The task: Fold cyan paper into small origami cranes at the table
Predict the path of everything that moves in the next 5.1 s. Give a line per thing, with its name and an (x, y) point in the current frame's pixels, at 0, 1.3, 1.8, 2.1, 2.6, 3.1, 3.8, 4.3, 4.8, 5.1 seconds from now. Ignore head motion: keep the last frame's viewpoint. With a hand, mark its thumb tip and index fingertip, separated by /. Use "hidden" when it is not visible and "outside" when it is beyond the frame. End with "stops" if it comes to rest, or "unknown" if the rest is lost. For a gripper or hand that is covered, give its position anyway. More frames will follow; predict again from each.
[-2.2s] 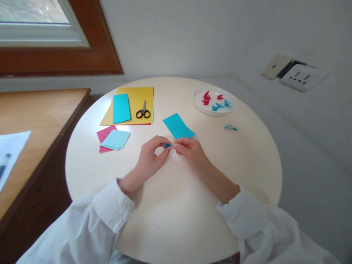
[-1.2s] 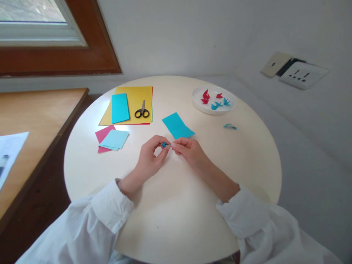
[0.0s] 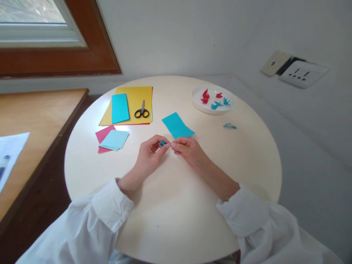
left hand: (171, 145)/(169, 146) (171, 143)/(170, 145) (172, 144)/(172, 145) (174, 145)/(172, 145) (173, 143)/(171, 145) (171, 142)/(169, 144) (170, 141)/(171, 142) (170, 143)/(170, 136) stops

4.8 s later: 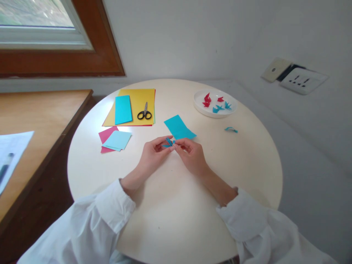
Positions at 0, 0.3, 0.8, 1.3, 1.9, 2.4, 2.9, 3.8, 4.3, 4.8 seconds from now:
left hand: (176, 147)/(174, 138) (175, 146)/(174, 137) (175, 145)/(175, 142) (175, 146)/(175, 143) (173, 145)/(175, 138) (173, 146)/(167, 134) (174, 146)/(170, 144) (173, 146)/(167, 143) (172, 148)/(170, 148) (174, 145)/(169, 149)

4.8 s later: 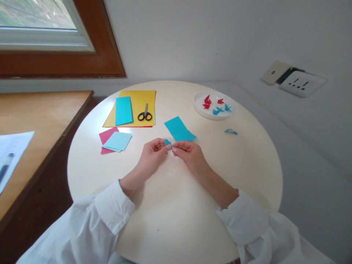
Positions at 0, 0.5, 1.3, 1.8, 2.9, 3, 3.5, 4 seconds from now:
left hand: (174, 146)/(169, 150) (174, 147)/(170, 150) (172, 142)/(171, 149) (172, 145)/(173, 149) (173, 146)/(175, 148) (172, 146)/(174, 148) (171, 147)/(174, 148) (166, 142)/(166, 146)
right hand: (172, 150)/(174, 146) (171, 149)/(173, 151) (171, 147)/(174, 153) (175, 145)/(177, 146) (171, 147)/(175, 147) (172, 147)/(175, 146) (174, 147)/(176, 148) (173, 151)/(177, 155)

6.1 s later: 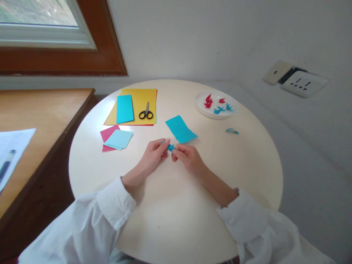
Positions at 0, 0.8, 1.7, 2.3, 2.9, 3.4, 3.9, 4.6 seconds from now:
small cyan origami crane: (171, 147) (175, 140) hidden hidden (229, 105) stops
creased cyan paper rectangle: (181, 129) (181, 129) (181, 129) (181, 129) (176, 131) (185, 144) (186, 144) (183, 146)
left hand: (171, 138)/(165, 152) (169, 137)/(163, 150) (164, 137)/(160, 146) (162, 135)/(157, 144) (172, 144)/(171, 138) (172, 144)/(173, 145) (165, 136)/(161, 147) (156, 130)/(151, 144)
right hand: (174, 151)/(176, 160) (183, 143)/(182, 151) unknown

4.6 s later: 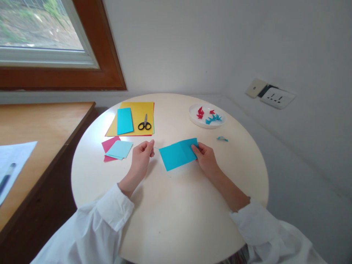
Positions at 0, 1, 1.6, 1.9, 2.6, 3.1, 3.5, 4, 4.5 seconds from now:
creased cyan paper rectangle: (179, 154) (175, 165) (175, 164) (176, 165) (175, 166) (175, 168) (178, 160) (177, 151) (178, 150)
left hand: (155, 141)/(150, 153) (172, 155)/(169, 160) (168, 151)/(161, 160) (169, 153)/(162, 162) (171, 155)/(165, 163) (170, 152)/(167, 160) (171, 154)/(167, 160) (162, 160)/(167, 158) (166, 161)/(170, 161)
right hand: (190, 146)/(192, 152) (183, 153)/(187, 158) (185, 152)/(187, 157) (185, 152)/(186, 157) (183, 153)/(187, 158) (183, 154)/(186, 160) (187, 149)/(191, 156) (201, 149)/(191, 145) (177, 166)/(171, 158)

